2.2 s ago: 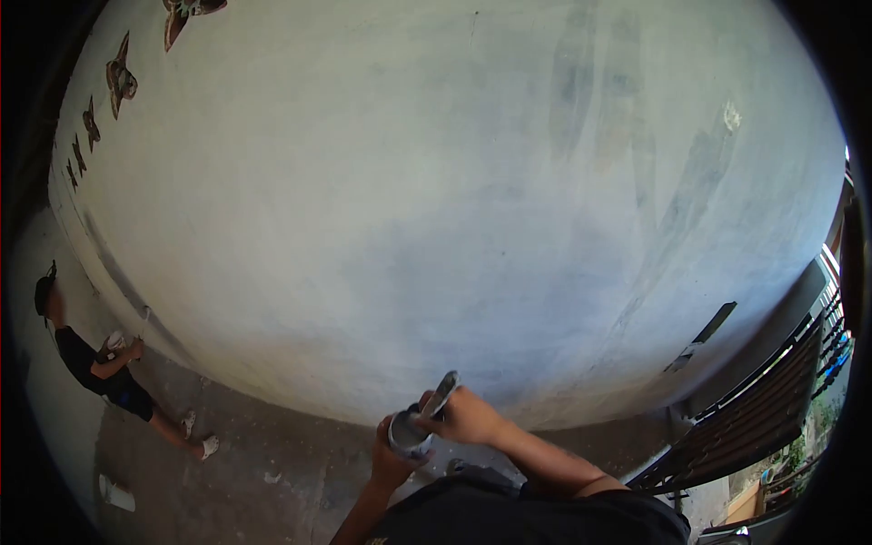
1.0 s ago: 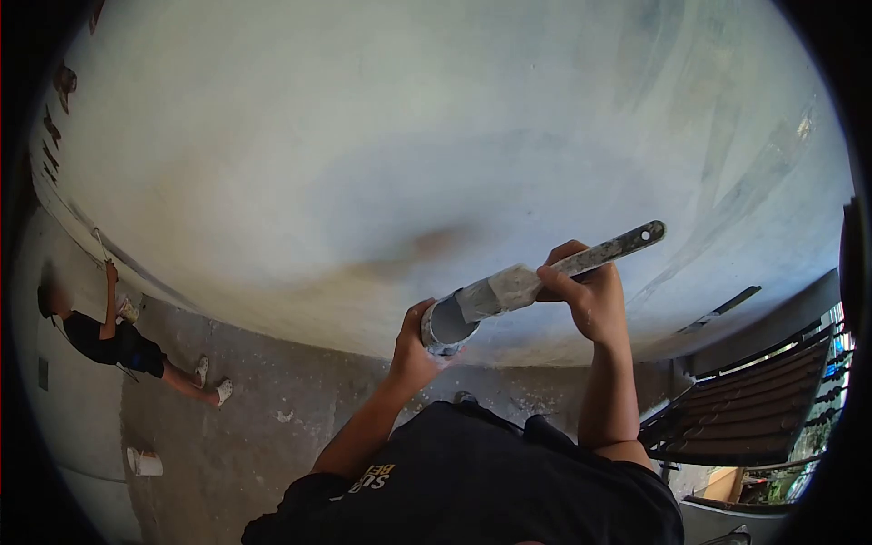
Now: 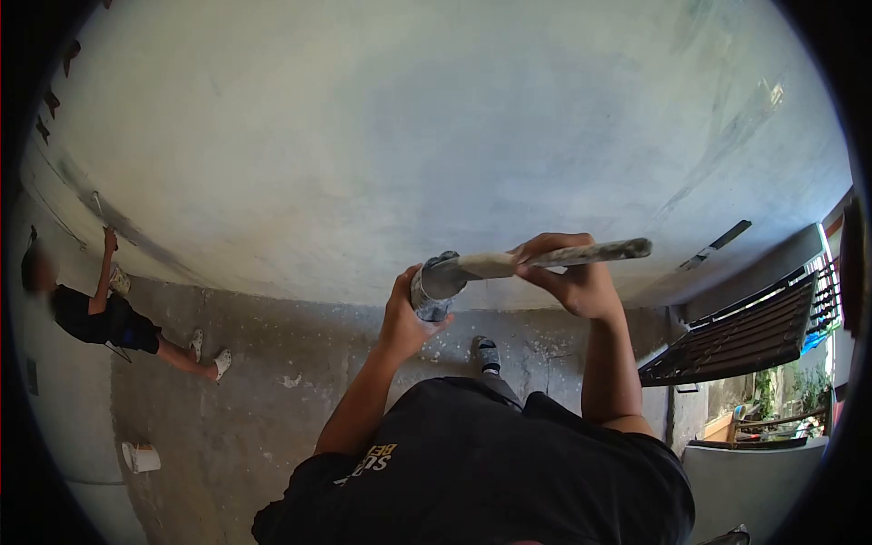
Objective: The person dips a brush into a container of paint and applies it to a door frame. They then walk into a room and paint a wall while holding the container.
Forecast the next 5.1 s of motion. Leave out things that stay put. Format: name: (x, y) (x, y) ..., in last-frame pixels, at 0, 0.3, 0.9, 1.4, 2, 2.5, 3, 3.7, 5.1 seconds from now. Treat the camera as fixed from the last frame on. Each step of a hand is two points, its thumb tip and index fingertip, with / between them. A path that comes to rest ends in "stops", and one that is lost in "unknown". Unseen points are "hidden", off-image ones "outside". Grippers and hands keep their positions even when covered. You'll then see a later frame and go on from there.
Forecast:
long-handled paintbrush: (534, 259) (508, 324) (507, 325) (516, 330) (521, 338) (515, 333) (534, 329) (546, 309) hidden
small plastic container of gray paint: (435, 290) (413, 305) (400, 336) (404, 340) (415, 351) (416, 352) (375, 358) (373, 359) (406, 329)
left hand: (449, 316)/(420, 267) (429, 331)/(398, 279) (423, 363)/(386, 314) (423, 364)/(390, 319) (432, 371)/(402, 326) (434, 377)/(400, 330) (399, 383)/(362, 343) (399, 383)/(362, 348) (433, 351)/(394, 319)
right hand: (517, 271)/(520, 261) (480, 338)/(482, 321) (499, 318)/(505, 313) (501, 325)/(493, 308) (502, 336)/(493, 321) (507, 331)/(499, 316) (520, 323)/(513, 313) (521, 300)/(517, 291) unknown

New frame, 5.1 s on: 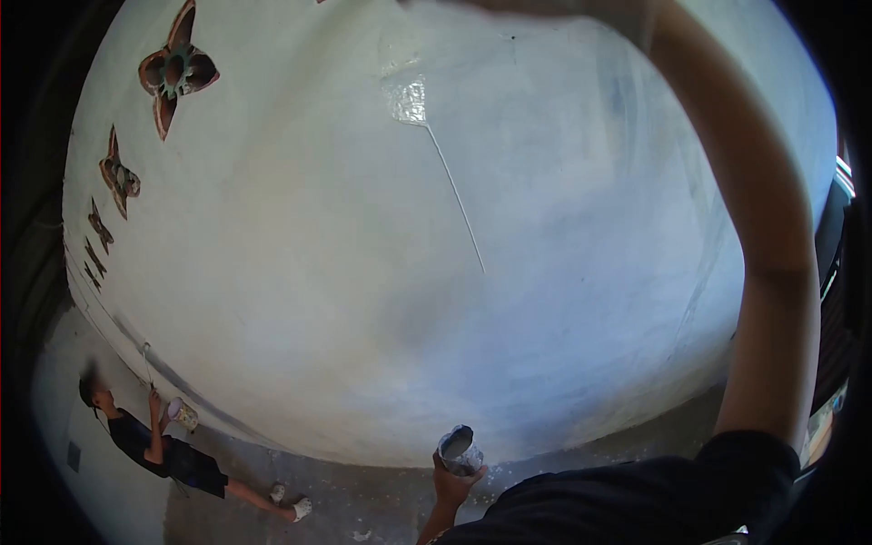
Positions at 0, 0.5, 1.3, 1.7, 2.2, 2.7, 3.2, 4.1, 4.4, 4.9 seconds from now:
long-handled paintbrush: hidden (498, 373) (448, 112) (465, 234) (504, 359) (518, 412) (484, 234) (544, 394) (548, 324) (511, 300)
small plastic container of gray paint: (459, 451) (462, 446) (459, 454) (457, 454) (432, 483) (430, 492) (424, 500) (413, 503) stops
left hand: (486, 466)/(448, 444) (488, 464)/(453, 437) (481, 472)/(448, 441) (477, 475)/(446, 443) (457, 499)/(422, 474) (453, 511)/(418, 486) (452, 517)/(415, 493) (438, 519)/(403, 497) stops
right hand: (435, 24)/(423, 18) (504, 359)/(501, 352) (421, 110)/(407, 85) (441, 241)/(432, 237) (453, 36)/(444, 27) (512, 411)/(512, 398) (469, 237)/(449, 237) (537, 394)/(537, 383) (535, 317)/(529, 302) (501, 304)/(497, 277)

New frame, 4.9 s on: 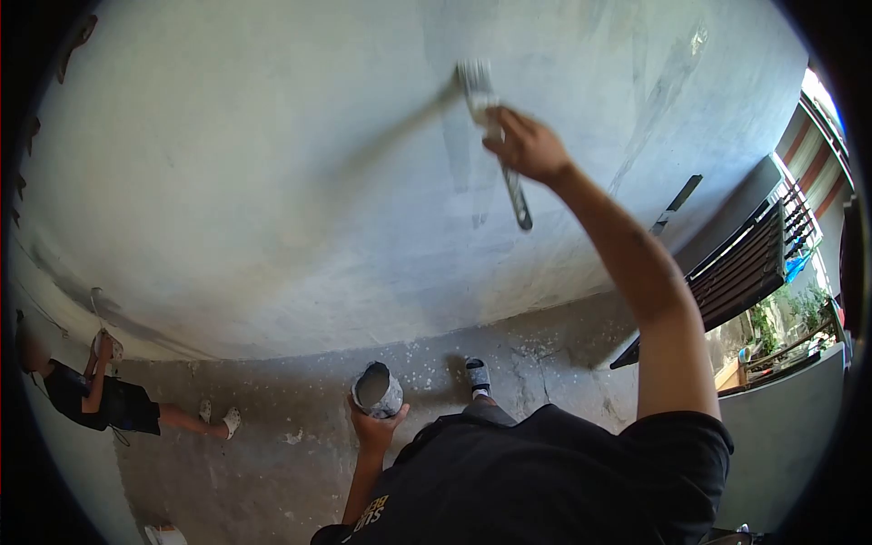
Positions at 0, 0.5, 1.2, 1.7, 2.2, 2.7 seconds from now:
long-handled paintbrush: (499, 143) (518, 299) (553, 372) (549, 177) outside outside
small plastic container of gray paint: (376, 391) (358, 394) (359, 369) (381, 330) (401, 289) (414, 282)
left hand: (407, 407)/(363, 385) (389, 405)/(344, 388) (393, 380)/(347, 365) (417, 347)/(371, 321) (435, 304)/(391, 277) (446, 298)/(405, 274)
right hand: (486, 146)/(488, 118) (517, 301)/(509, 295) (546, 375)/(548, 378) (534, 179)/(532, 177) outside outside

